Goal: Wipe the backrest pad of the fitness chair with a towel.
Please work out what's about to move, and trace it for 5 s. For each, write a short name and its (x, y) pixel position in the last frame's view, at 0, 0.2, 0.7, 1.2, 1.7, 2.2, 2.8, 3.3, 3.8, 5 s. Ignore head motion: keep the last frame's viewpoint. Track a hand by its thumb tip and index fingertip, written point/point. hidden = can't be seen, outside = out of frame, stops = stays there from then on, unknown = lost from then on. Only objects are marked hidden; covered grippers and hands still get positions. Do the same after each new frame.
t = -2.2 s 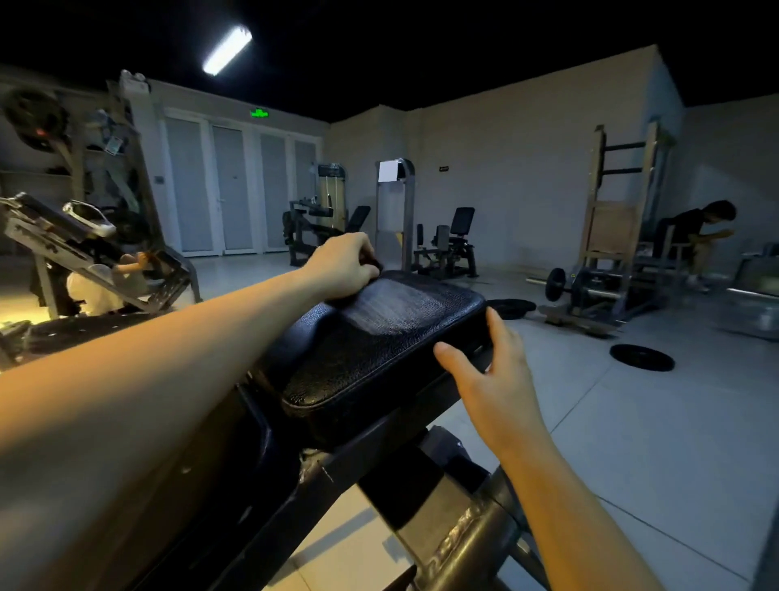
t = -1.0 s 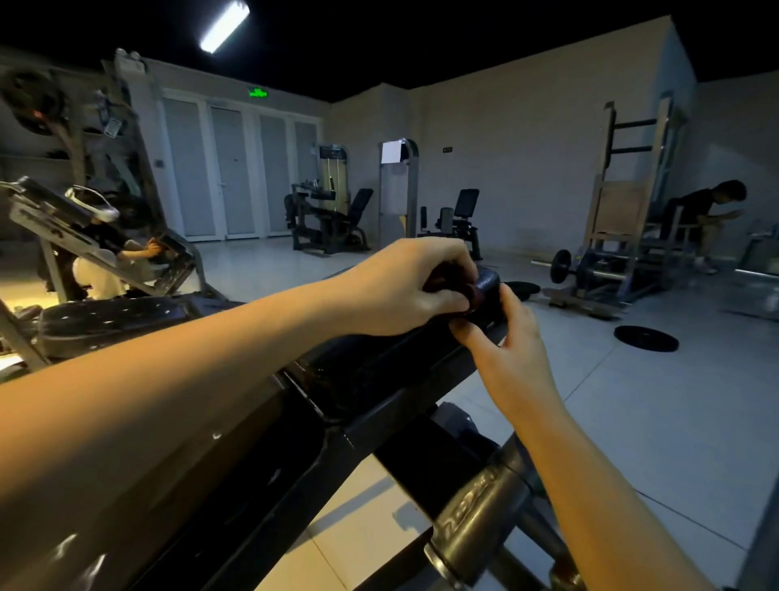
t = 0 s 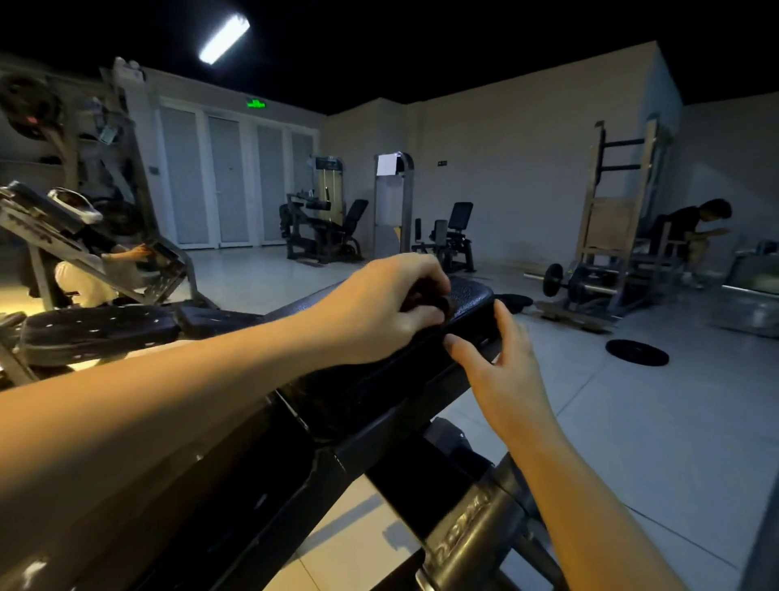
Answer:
small reddish-brown towel: (428, 299) (354, 265) (359, 262) (367, 263) (368, 266) (357, 271) (317, 284) (311, 304) (363, 313) (271, 293)
left hand: (435, 307)/(439, 290) (363, 273)/(359, 261) (367, 271)/(364, 260) (375, 269)/(370, 260) (376, 276)/(377, 265) (369, 283)/(372, 272) (329, 299)/(338, 286) (327, 316)/(337, 302) (372, 331)/(388, 315) (284, 304)/(289, 290)

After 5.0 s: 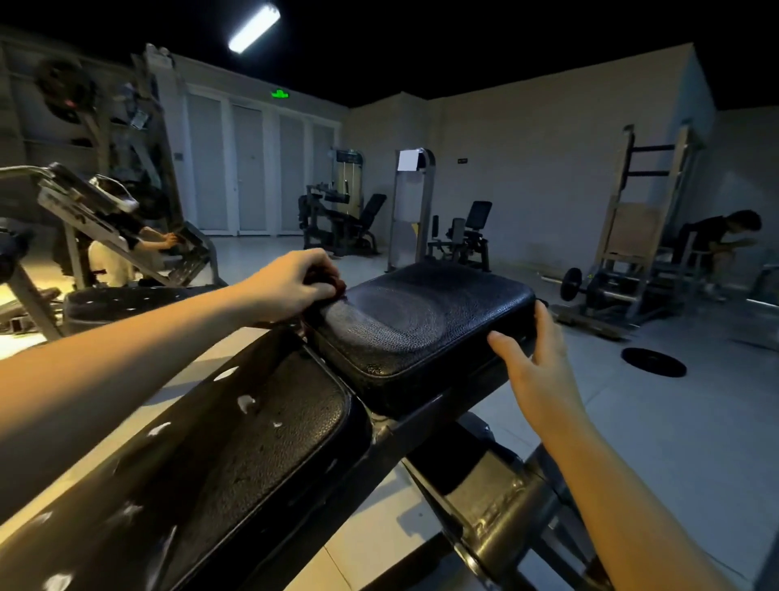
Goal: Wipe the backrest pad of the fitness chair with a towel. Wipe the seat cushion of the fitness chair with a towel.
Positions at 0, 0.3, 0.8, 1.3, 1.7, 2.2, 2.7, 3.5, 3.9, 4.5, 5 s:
small reddish-brown towel: (324, 281) (390, 330) (408, 325) (379, 336) (407, 329) (342, 295) (371, 309) (434, 292) (477, 291) (487, 274) (533, 414)
left hand: (335, 292)/(341, 280) (400, 351)/(416, 328) (415, 339)/(431, 319) (383, 353)/(399, 333) (415, 347)/(430, 327) (356, 255)/(336, 254) (368, 322)/(374, 295) (422, 297)/(435, 282) (461, 296)/(475, 284) (474, 276)/(481, 272) (517, 393)/(526, 378)
right hand: (495, 330)/(530, 293) (492, 332)/(523, 295) (493, 331)/(527, 295) (493, 329)/(530, 294) (491, 330)/(529, 294) (492, 329)/(531, 294) (489, 329)/(526, 294) (490, 330)/(528, 295) (489, 331)/(522, 292) (494, 329)/(521, 294) (606, 385)/(548, 377)

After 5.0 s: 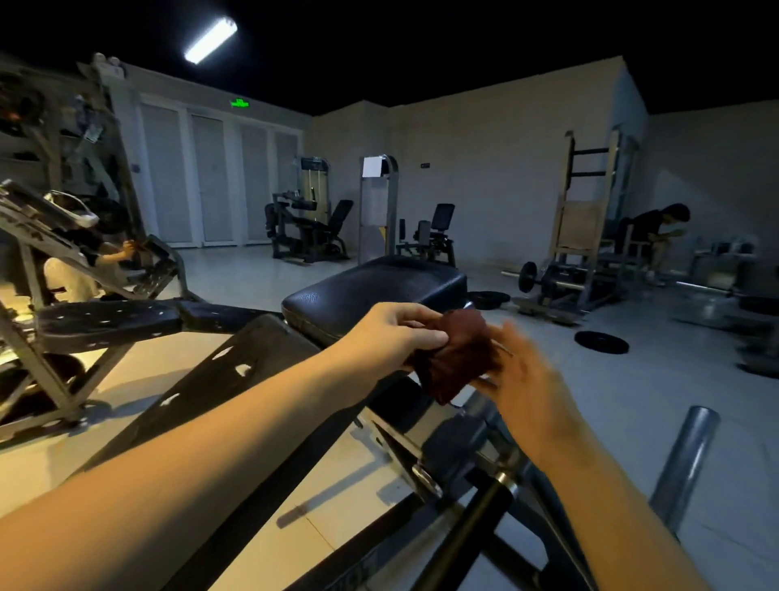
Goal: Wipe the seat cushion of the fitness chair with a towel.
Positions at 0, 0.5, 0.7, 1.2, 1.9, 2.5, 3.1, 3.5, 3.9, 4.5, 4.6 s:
small reddish-brown towel: (455, 352) (379, 419) (368, 440) (349, 473) (270, 498) (307, 438) (255, 517) (239, 522) (222, 542) (323, 415) (290, 453)
left hand: (443, 338)/(451, 329) (382, 445)/(370, 404) (365, 461)/(353, 446) (271, 523)/(264, 490) (172, 544)/(161, 519) (169, 541)/(167, 519) (168, 544)/(166, 519) (171, 541)/(175, 497) (172, 538)/(182, 496) (175, 527)/(181, 493) (173, 535)/(183, 495)
right hand: (498, 326)/(467, 329) (393, 403)/(387, 387) (378, 423)/(374, 408) (355, 429)/(356, 422) (268, 465)/(270, 457) (306, 417)/(309, 410) (247, 490)/(256, 480) (235, 487)/(244, 483) (226, 500)/(234, 494) (322, 389)/(330, 391) (290, 422)/(297, 423)

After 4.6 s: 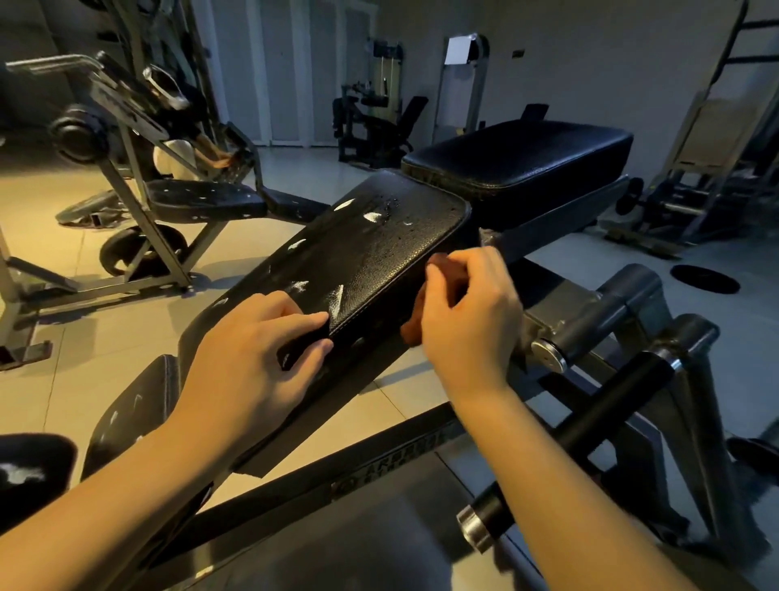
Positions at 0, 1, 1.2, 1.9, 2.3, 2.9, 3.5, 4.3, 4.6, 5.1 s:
small reddish-brown towel: (432, 295) (472, 265) (407, 326) (384, 345) (379, 358) (444, 293) (329, 413) (372, 367) (383, 352) (325, 401)
left hand: (330, 345)/(328, 318) (323, 352)/(326, 315) (324, 354)/(325, 319) (321, 359)/(325, 323) (320, 361)/(324, 324) (320, 355)/(325, 317) (302, 363)/(309, 325) (304, 359)/(311, 327) stops
right hand: (435, 264)/(441, 266) (478, 236)/(486, 236) (405, 296)/(412, 299) (383, 313)/(392, 309) (373, 328)/(381, 320) (443, 264)/(449, 261) (313, 386)/(327, 377) (370, 331)/(378, 332) (386, 314)/(389, 321) (323, 356)/(328, 360)

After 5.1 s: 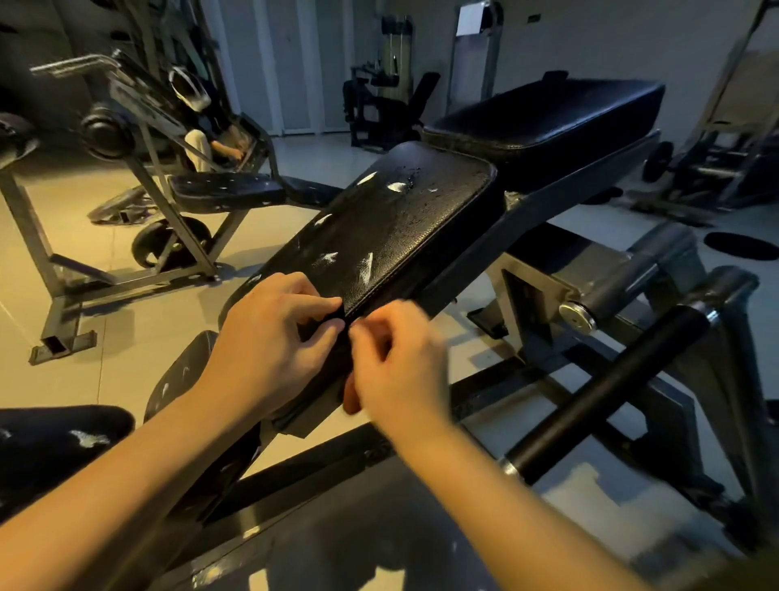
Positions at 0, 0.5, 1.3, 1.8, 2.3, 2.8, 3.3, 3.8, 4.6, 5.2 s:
small reddish-brown towel: (362, 363) (341, 377) (411, 317) (388, 333) (364, 349) (338, 377) (305, 417) (320, 403) (334, 380) (278, 456)
left hand: (341, 321)/(343, 298) (334, 327)/(330, 294) (315, 344)/(318, 308) (313, 347)/(319, 313) (309, 349)/(320, 317) (301, 352)/(319, 317) (302, 350)/(317, 314) (302, 353)/(314, 316) (299, 358)/(310, 317) (276, 376)/(249, 370)
right hand: (358, 321)/(362, 325) (345, 338)/(348, 337) (419, 285)/(423, 288) (395, 299)/(401, 298) (367, 318)/(378, 313) (330, 360)/(336, 345) (302, 390)/(304, 372) (309, 367)/(314, 361) (332, 351)/(338, 350) (273, 412)/(280, 408)

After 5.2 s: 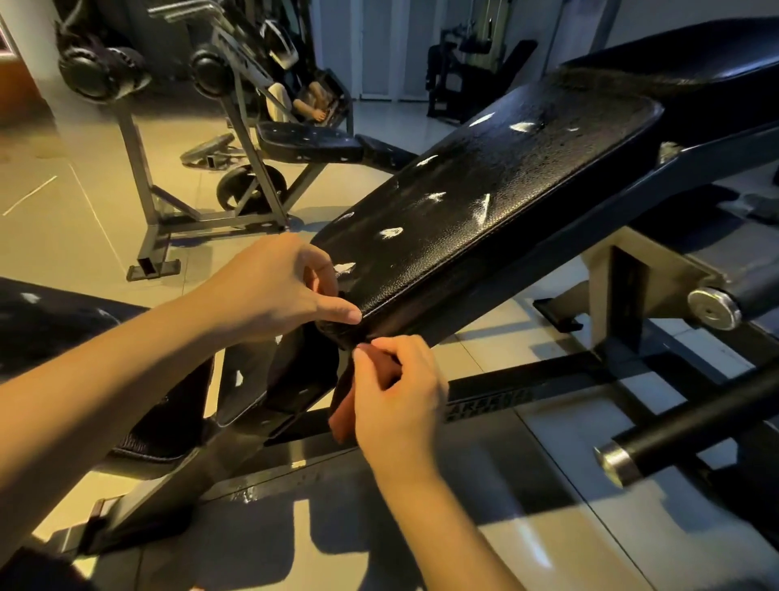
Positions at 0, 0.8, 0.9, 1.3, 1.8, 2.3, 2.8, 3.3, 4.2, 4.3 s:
small reddish-brown towel: (359, 390) (360, 381) (388, 353) (379, 356) (353, 396) (394, 347) (410, 338) (384, 362) (467, 294) (418, 330)
right hand: (358, 346)/(366, 344) (370, 332)/(377, 335) (397, 308)/(406, 314) (390, 312)/(400, 312) (356, 349)/(366, 346) (408, 303)/(418, 304) (423, 290)/(433, 292) (391, 317)/(403, 314) (452, 303)/(477, 297) (401, 340)/(423, 332)

